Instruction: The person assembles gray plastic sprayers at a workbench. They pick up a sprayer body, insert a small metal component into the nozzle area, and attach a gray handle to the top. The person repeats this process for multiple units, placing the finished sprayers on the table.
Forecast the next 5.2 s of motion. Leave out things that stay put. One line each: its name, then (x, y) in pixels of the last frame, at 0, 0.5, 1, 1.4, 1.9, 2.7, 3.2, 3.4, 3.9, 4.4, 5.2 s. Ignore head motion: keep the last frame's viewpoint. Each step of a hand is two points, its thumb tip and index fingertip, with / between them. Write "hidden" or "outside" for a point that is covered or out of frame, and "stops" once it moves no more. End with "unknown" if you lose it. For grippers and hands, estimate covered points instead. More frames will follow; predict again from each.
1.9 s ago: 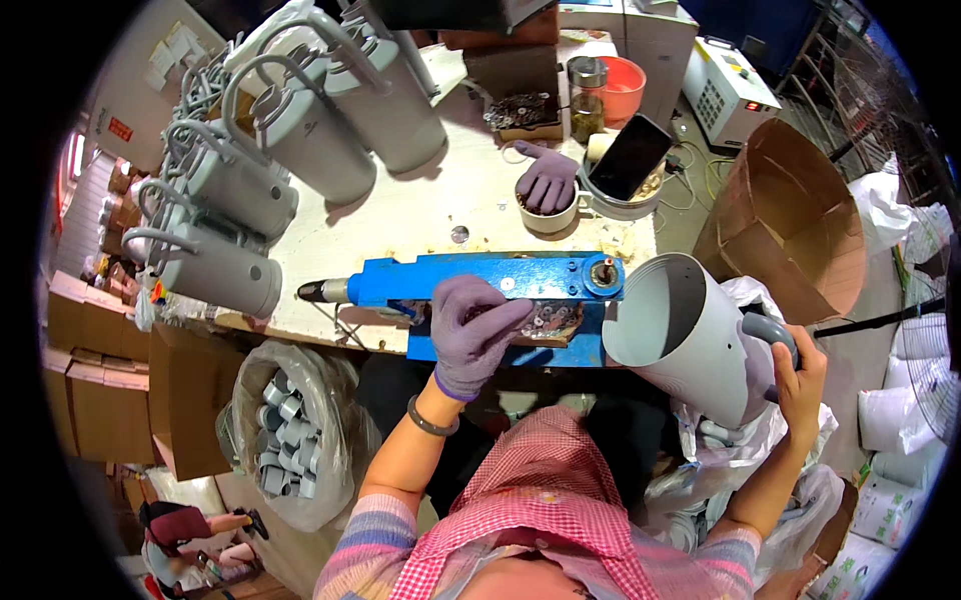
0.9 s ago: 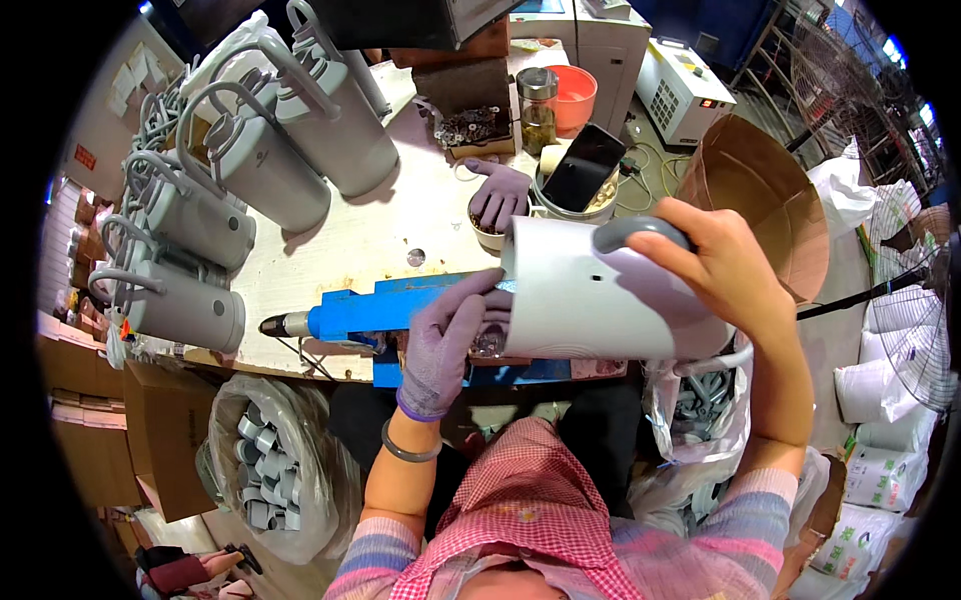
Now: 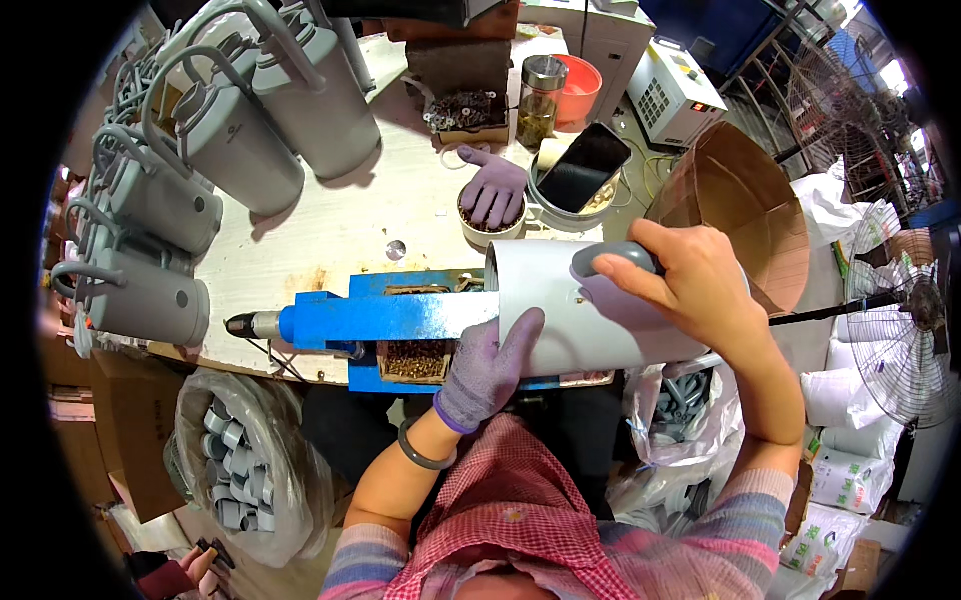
gray plastic flask body: (593, 306) (597, 310) (596, 311) (601, 304) (715, 438) (439, 367) (424, 358) (431, 401) (411, 450) (332, 462) (162, 331)
round gray base cap: hidden hidden hidden hidden hidden (690, 566) (705, 519) (685, 513) (546, 529) (493, 439) (206, 384)
left hand: (535, 313)/(542, 321) (536, 308)/(540, 333) (527, 340)/(542, 314) (552, 310)/(561, 312) (545, 434)/(564, 425) (362, 397)/(375, 373) (325, 415)/(329, 389) (300, 445)/(300, 419) (293, 478)/(306, 458) (209, 582)/(181, 550) (101, 293)/(88, 282)
right hand: (607, 266)/(651, 262) (600, 300)/(647, 289) (602, 310)/(645, 286) (603, 309)/(650, 290) (830, 408)/(801, 426) (705, 559)/(718, 575) (710, 539)/(722, 525) (723, 519)/(725, 494) (538, 574)/(561, 543) (532, 495)/(487, 425) (313, 424)/(283, 369)

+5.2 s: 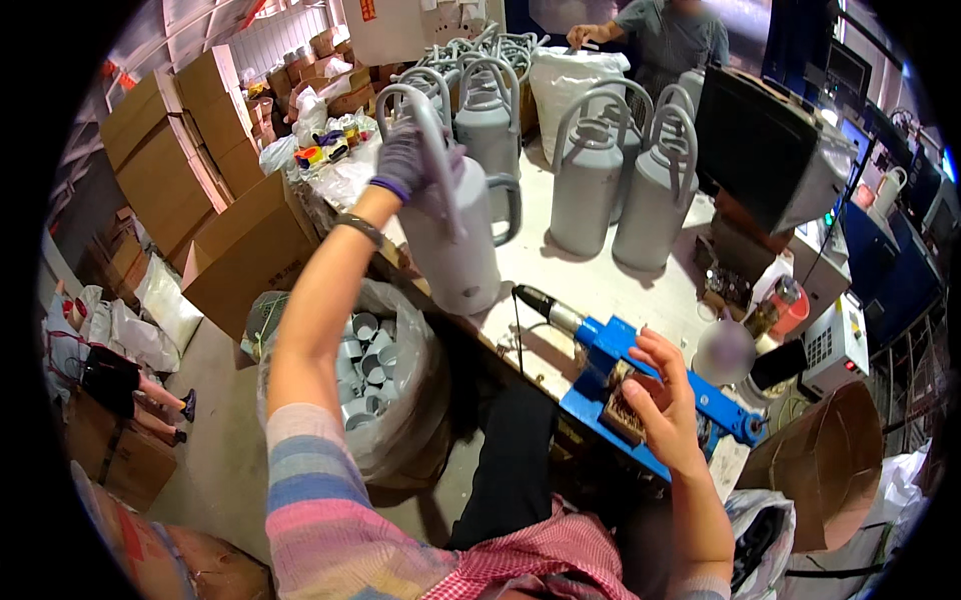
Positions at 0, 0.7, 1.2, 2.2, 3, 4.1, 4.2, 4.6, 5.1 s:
gray plastic flask body: (451, 232) (497, 204) (490, 199) stops
gray plastic flask body: (586, 192) (586, 192) (671, 252) (786, 548) (768, 554) (761, 540) (758, 536) (744, 536) (755, 530)
round gray base cap: (470, 300) (498, 253) hidden hidden hidden hidden hidden hidden hidden
left hand: (463, 157)/(448, 135) (492, 114)/(486, 104) (482, 254)/(499, 235) (639, 420)/(643, 403) (636, 407)/(634, 399) (721, 436)/(722, 424) (755, 424)/(759, 412) (763, 426)/(765, 417) (697, 415)/(712, 388)
right hand: (630, 387)/(642, 343) (598, 96)/(599, 104) (871, 259)/(855, 274) outside outside/(790, 598) outside/(788, 590) outside/(788, 589) outside/(789, 589) (795, 597)/(797, 583)

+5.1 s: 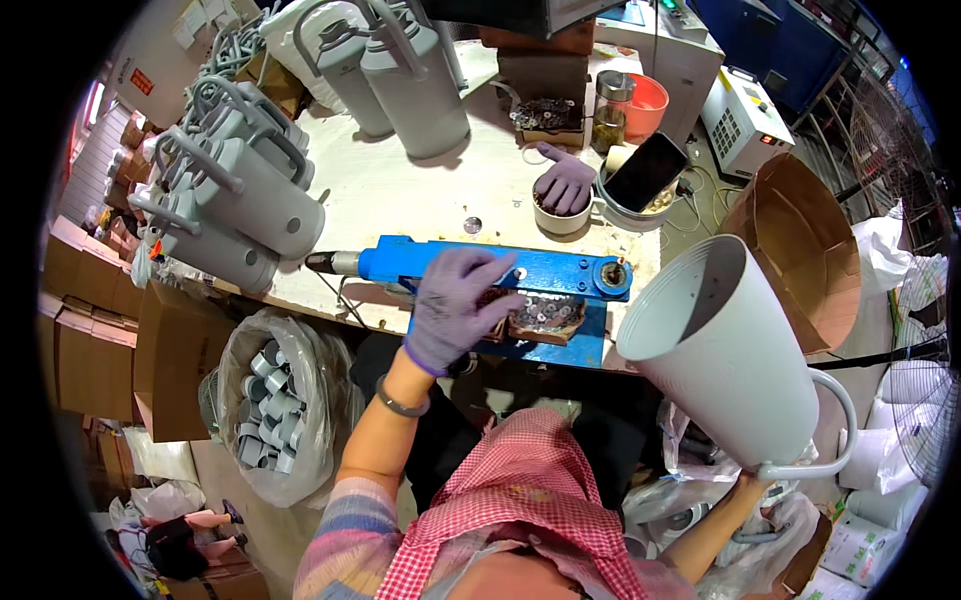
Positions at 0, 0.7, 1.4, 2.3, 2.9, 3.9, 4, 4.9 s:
gray plastic flask body: (724, 352) (718, 375) (652, 292) (547, 265) (537, 267) (482, 273) (484, 271) (534, 267)
dark gray side handle: hidden hidden hidden hidden hidden (733, 425) (743, 427) (851, 425)
small metal washer: (520, 273) (621, 270) hidden hidden hidden hidden hidden hidden
left hand: (515, 297)/(513, 259) (613, 273)/(617, 251) (511, 293)/(529, 279) (423, 278)/(432, 280) (414, 284)/(421, 285) (359, 298)/(353, 264) (361, 293)/(360, 261) (429, 263)/(437, 259)
right hand: (802, 432)/(797, 411) (801, 453)/(799, 432) (805, 328)/(795, 294) (692, 292)/(682, 262) (683, 293)/(672, 264) (727, 426)/(736, 426) (735, 436)/(744, 433) (835, 480)/(867, 420)

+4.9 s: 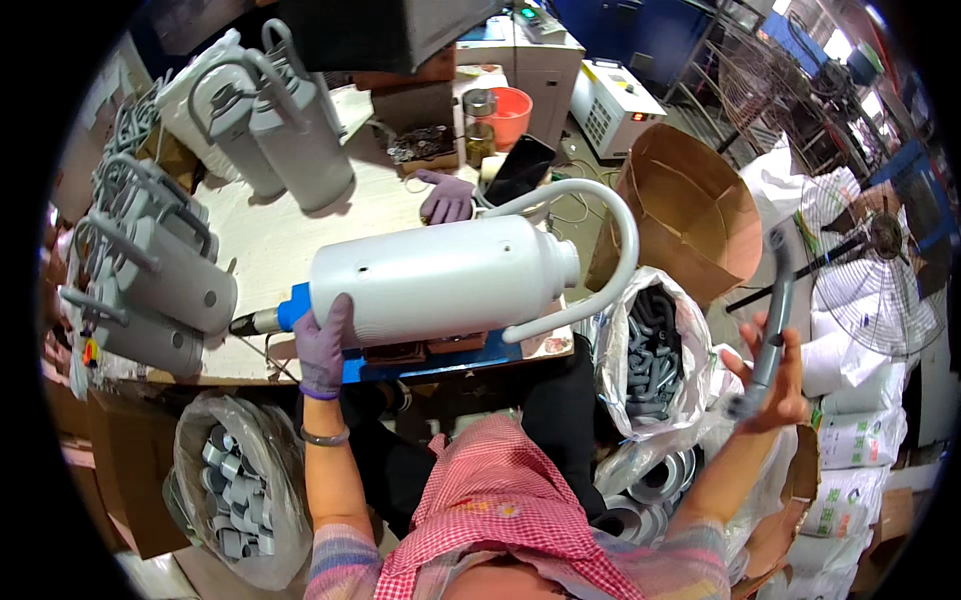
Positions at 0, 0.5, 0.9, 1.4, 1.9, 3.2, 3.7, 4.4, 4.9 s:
gray plastic flask body: (435, 280) (429, 282) (423, 281) (415, 280) (414, 285) (587, 298) (588, 302) (585, 294) (595, 309)
dark gray side handle: (775, 322) (429, 154) (418, 200) (420, 211) (414, 224) (654, 255) (657, 271) (652, 270) (660, 279)
left hand: (342, 298)/(347, 295) (354, 297)/(358, 295) (359, 298)/(364, 297) (361, 300)/(363, 297) (361, 305)/(364, 301) (385, 338)/(378, 322) (479, 270)/(466, 238) (508, 268)/(501, 235) (447, 318)/(444, 311)
right hand: (780, 372)/(789, 313) (453, 168)/(453, 182) (433, 212)/(447, 208) (441, 222)/(451, 213) (437, 234)/(446, 221) (653, 265)/(654, 248) (658, 285)/(660, 268) (651, 282)/(654, 265) (663, 292)/(668, 278)

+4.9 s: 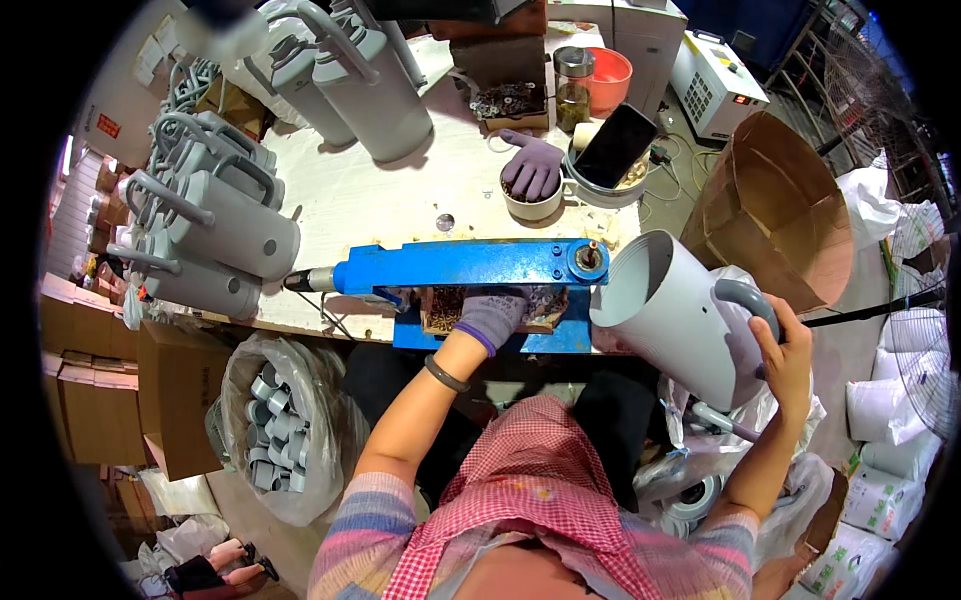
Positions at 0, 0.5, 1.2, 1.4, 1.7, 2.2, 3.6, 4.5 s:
gray plastic flask body: (679, 319) (683, 332) (690, 316) (682, 291) (630, 261) (623, 271) (638, 292) (577, 405)
dark gray side handle: (754, 303) (753, 317) (762, 292) (739, 240) (649, 201) (638, 225) (673, 231) (534, 279)
left hand: (520, 293)/(518, 284) (520, 309)/(517, 299) (590, 264)/(598, 243) (586, 271)/(588, 228) (524, 246)/(538, 241) (556, 252)/(558, 275) (594, 245)/(598, 240) (492, 412)/(505, 389)
right hand: (754, 319)/(762, 302) (750, 330)/(757, 314) (765, 299)/(768, 296) (746, 251)/(758, 257) (646, 219)/(680, 210) (626, 224)/(674, 234) (657, 216)/(673, 201) (737, 481)/(735, 484)

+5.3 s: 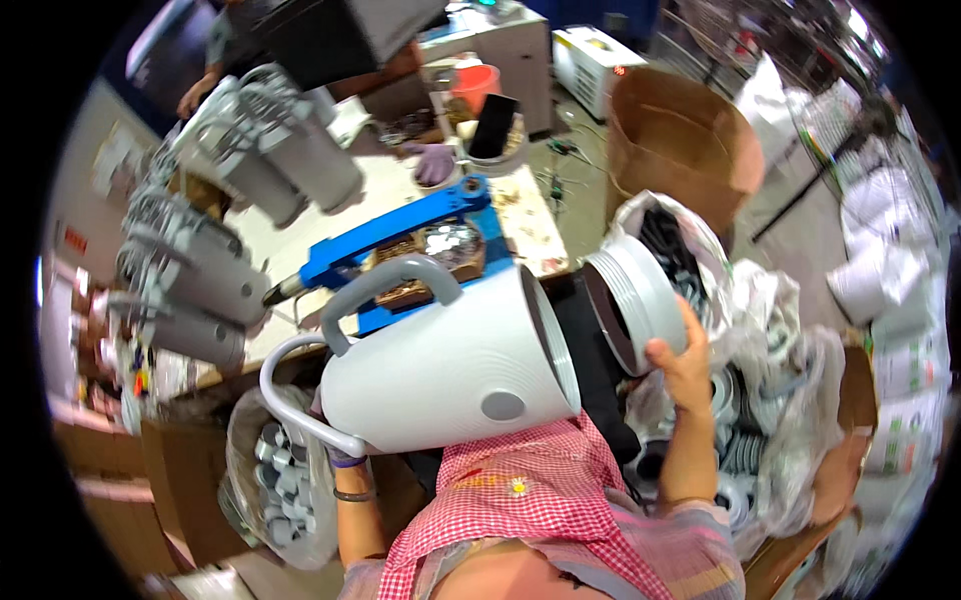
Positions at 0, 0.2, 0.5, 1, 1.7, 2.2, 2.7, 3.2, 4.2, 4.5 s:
gray plastic flask body: (447, 367) (409, 375) (400, 412) (293, 400) (208, 320) (204, 325) (214, 320) (204, 315) stops
gray plastic flask body: (311, 154) (311, 154) (311, 154) (311, 154) (311, 154) (311, 154) (297, 157) (321, 249) (676, 272) (666, 288)
round gray base cap: (635, 304) (515, 310) (493, 353) (388, 306) (229, 350) (233, 347) (253, 348) (219, 339) hidden hidden
dark gray side handle: (383, 279) (326, 300) (329, 325) (244, 354) (204, 278) (223, 274) (237, 271) (218, 273) stops
left hand: (360, 385)/(372, 371) (346, 410)/(355, 394) (318, 430)/(325, 413) (190, 492)/(181, 471) (169, 319)/(148, 329) (253, 332)/(204, 355) (239, 337)/(198, 352) (264, 339)/(270, 321) (410, 272)/(402, 278) (405, 267)/(399, 261)
right hand: (645, 345)/(654, 301) (515, 389)/(536, 303) (502, 430)/(496, 361) (397, 256)/(373, 256) (305, 263)/(294, 231) (126, 304)/(140, 257) (256, 91)/(274, 97) (389, 35)/(354, 52) (781, 275)/(765, 262) (771, 275)/(756, 261)

